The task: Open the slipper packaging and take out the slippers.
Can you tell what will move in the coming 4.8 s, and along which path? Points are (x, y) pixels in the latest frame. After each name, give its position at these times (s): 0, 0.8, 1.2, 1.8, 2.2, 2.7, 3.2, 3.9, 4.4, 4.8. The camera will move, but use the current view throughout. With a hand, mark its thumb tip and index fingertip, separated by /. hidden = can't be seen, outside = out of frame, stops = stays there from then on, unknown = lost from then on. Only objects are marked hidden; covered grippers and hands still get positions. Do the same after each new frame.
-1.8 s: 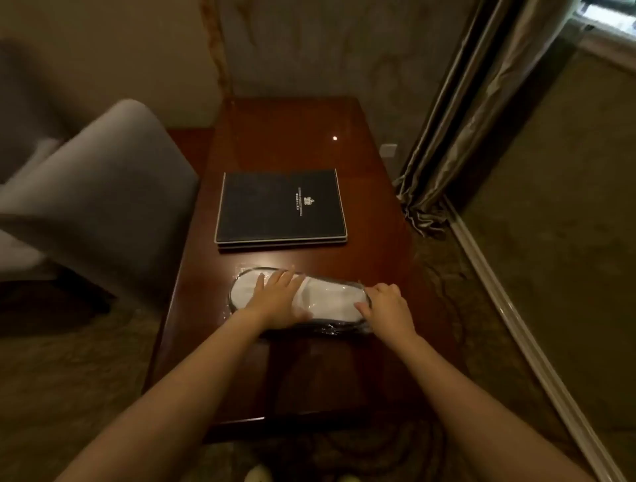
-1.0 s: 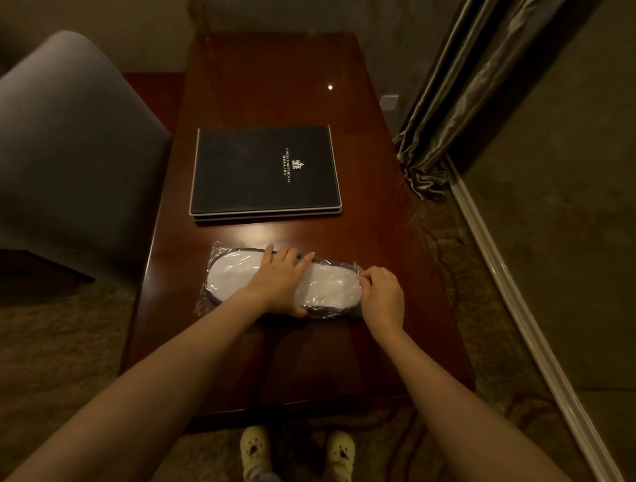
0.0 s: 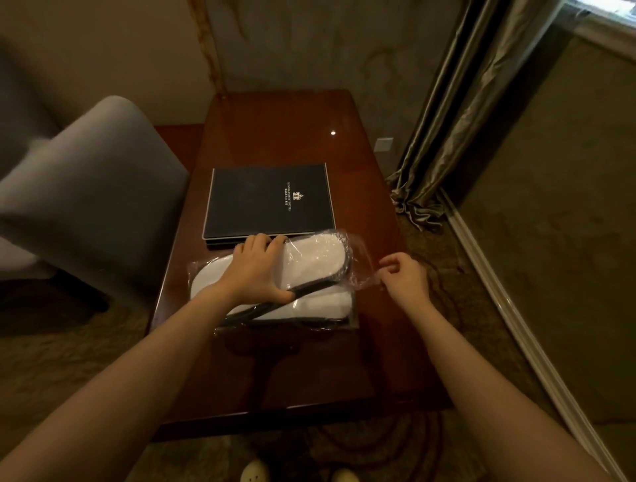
white slipper with dark trim: (271, 276) (313, 264) (308, 242) (307, 181) (316, 155) (296, 202) stops
stacked pair of white slippers: (298, 309) (298, 309) (298, 309) (298, 309) (298, 309) (298, 309) (298, 309) (282, 291) (263, 270) (269, 267)
clear plastic wrapper: (280, 276) (293, 267) (275, 246) (247, 225) (260, 217) (272, 223) stops
clear plastic wrapper: (296, 314) (296, 314) (296, 314) (296, 314) (296, 314) (296, 314) (296, 314) (291, 291) (274, 270) (267, 271)
left hand: (295, 296)/(286, 236) (301, 290)/(287, 224) (294, 269)/(284, 209) (264, 236)/(252, 197) (271, 235)/(248, 205) (289, 235)/(278, 204) (319, 328)/(322, 272) (320, 300)/(312, 248) (299, 277)/(285, 220) (306, 283)/(291, 219)
right hand: (382, 269)/(379, 262) (362, 226)/(364, 228) (329, 219)/(327, 212) (345, 177)/(346, 175) (352, 173)/(356, 172) (322, 230)/(327, 232) (331, 240)/(338, 238) (369, 256)/(364, 254) (357, 255)/(356, 251) (326, 224)/(323, 230)

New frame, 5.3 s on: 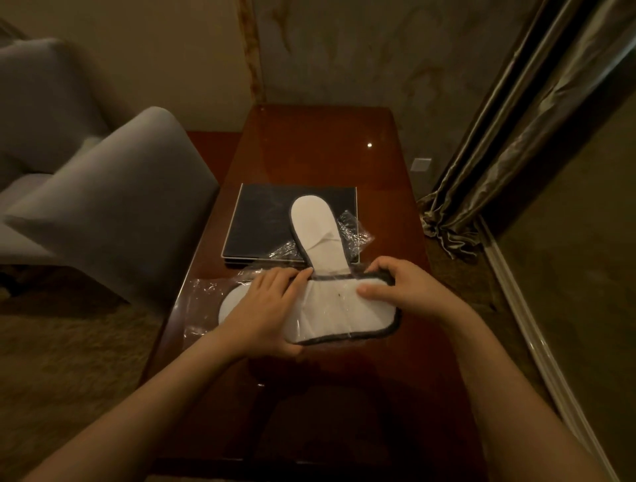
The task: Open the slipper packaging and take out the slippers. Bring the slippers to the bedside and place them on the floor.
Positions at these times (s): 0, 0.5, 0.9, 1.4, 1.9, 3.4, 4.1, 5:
white slipper with dark trim: (321, 238) (321, 238) (321, 238) (321, 238) (331, 234) outside outside outside
stacked pair of white slippers: (313, 309) (342, 302) (374, 265) (378, 243) (387, 229) (115, 240) outside outside
clear plastic wrapper: (273, 309) (264, 303) (259, 312) (279, 346) (293, 351) (293, 351) hidden hidden
left hand: (309, 350)/(310, 265) (296, 337)/(294, 259) (286, 329)/(279, 270) (323, 337)/(307, 298) (323, 265)/(306, 259) (19, 316)/(15, 299) outside outside
right hand: (355, 288)/(359, 281) (353, 297)/(347, 281) (393, 270)/(392, 260) (390, 253)/(392, 253) (400, 242)/(405, 241) (124, 261)/(137, 250) outside outside

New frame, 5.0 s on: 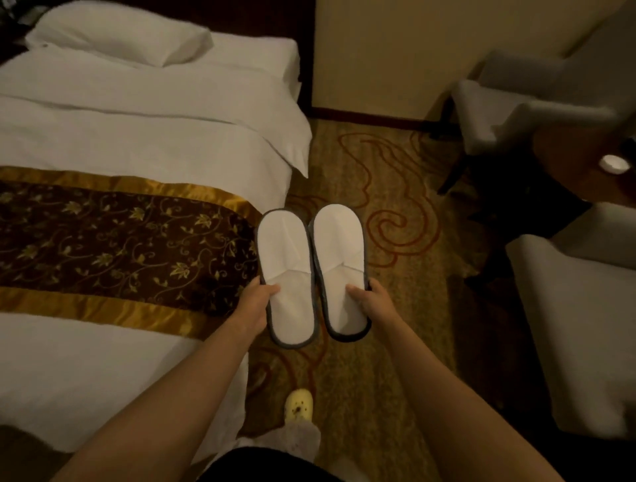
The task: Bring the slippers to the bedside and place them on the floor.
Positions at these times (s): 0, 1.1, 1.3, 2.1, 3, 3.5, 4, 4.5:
white slipper with dark trim: (287, 275) (282, 315) (286, 330) (290, 336) (221, 270) outside outside outside
stacked pair of white slippers: (341, 270) (297, 283) (296, 301) (295, 311) (308, 269) stops
left hand: (278, 287)/(278, 273) (287, 325)/(276, 326) (292, 340)/(282, 342) (292, 347)/(282, 346) (218, 274)/(202, 256) outside outside outside
right hand: (346, 286)/(353, 280) (307, 287)/(306, 284) (307, 306)/(305, 302) (296, 310)/(292, 300) (225, 228)/(213, 233) outside outside outside

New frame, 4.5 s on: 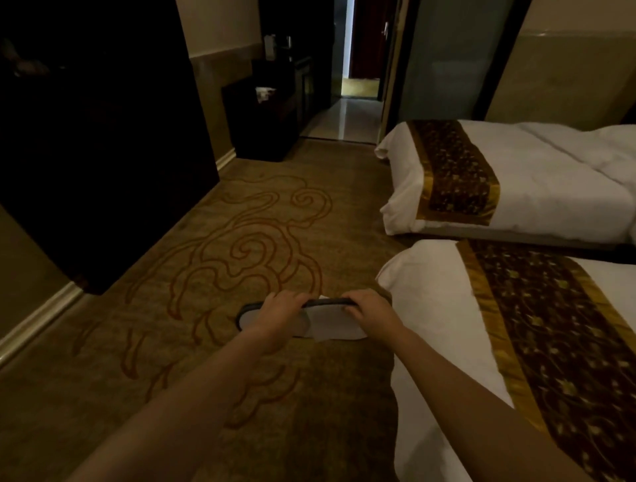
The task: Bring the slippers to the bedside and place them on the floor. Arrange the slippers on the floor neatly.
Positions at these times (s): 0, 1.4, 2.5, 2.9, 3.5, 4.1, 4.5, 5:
white slipper with dark trim: (305, 319) (420, 146) (505, 157) (499, 216) (481, 251) (491, 253) (490, 252) (490, 244)
white slipper with dark trim: hidden hidden hidden hidden hidden (462, 255) (463, 261) (478, 266)
left hand: (303, 320)/(310, 300) (417, 152)/(426, 153) (502, 179)/(508, 185) (491, 230)/(494, 234) (477, 263)/(480, 268) (470, 253)/(468, 256) (469, 258)/(472, 262) (474, 260)/(479, 263)
right hand: (344, 304)/(337, 303) (438, 153)/(436, 156) (515, 184)/(516, 188) (493, 234)/(502, 244) (491, 280)/(495, 288) (496, 283)/(499, 290) (490, 280)/(491, 288) (482, 276)/(481, 279)

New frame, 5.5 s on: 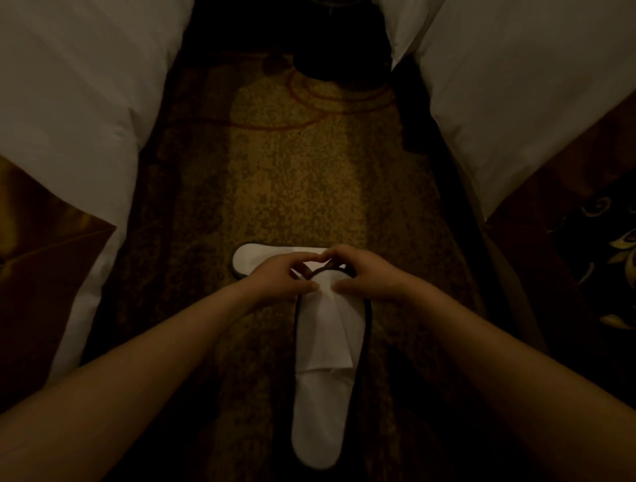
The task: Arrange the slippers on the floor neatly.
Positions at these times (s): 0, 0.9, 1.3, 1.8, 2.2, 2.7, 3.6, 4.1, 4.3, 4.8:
white slipper with dark trim: (288, 254) (288, 254) (288, 254) (301, 237) (315, 213) (308, 234) (307, 250) stops
white slipper with dark trim: (328, 366) (307, 352) stops
left hand: (319, 283)/(324, 253) (240, 371)/(235, 348) (233, 263)/(222, 251) (281, 257)/(280, 231) (297, 160)/(288, 140) (259, 237)/(242, 233) (260, 265)/(243, 247) (237, 279)/(225, 278) (245, 284)/(235, 291) unknown
right hand: (332, 283)/(317, 258) (372, 329)/(371, 321) (361, 277)/(365, 287) (346, 243)/(353, 238) (348, 167)/(349, 162) (369, 255)/(376, 251) (361, 268)/(362, 258) (377, 311)/(391, 301) (414, 316)/(421, 320) unknown

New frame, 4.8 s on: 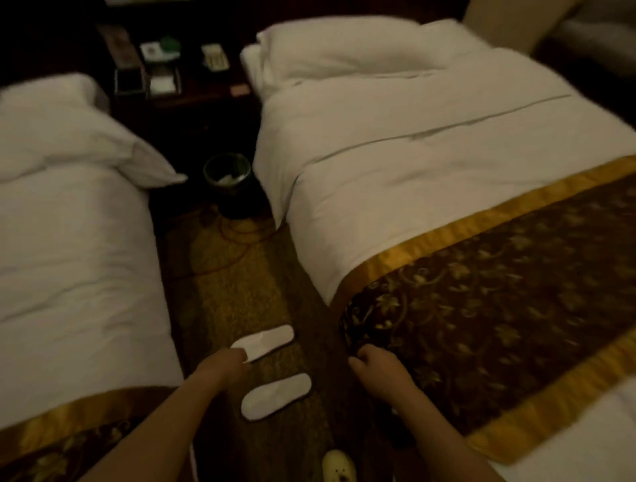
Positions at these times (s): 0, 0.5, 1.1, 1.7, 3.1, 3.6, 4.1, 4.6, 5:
left hand: (251, 363)/(245, 362) (520, 377)/(493, 364) outside outside outside outside outside outside outside
right hand: (350, 355)/(356, 358) outside outside outside outside outside outside outside outside

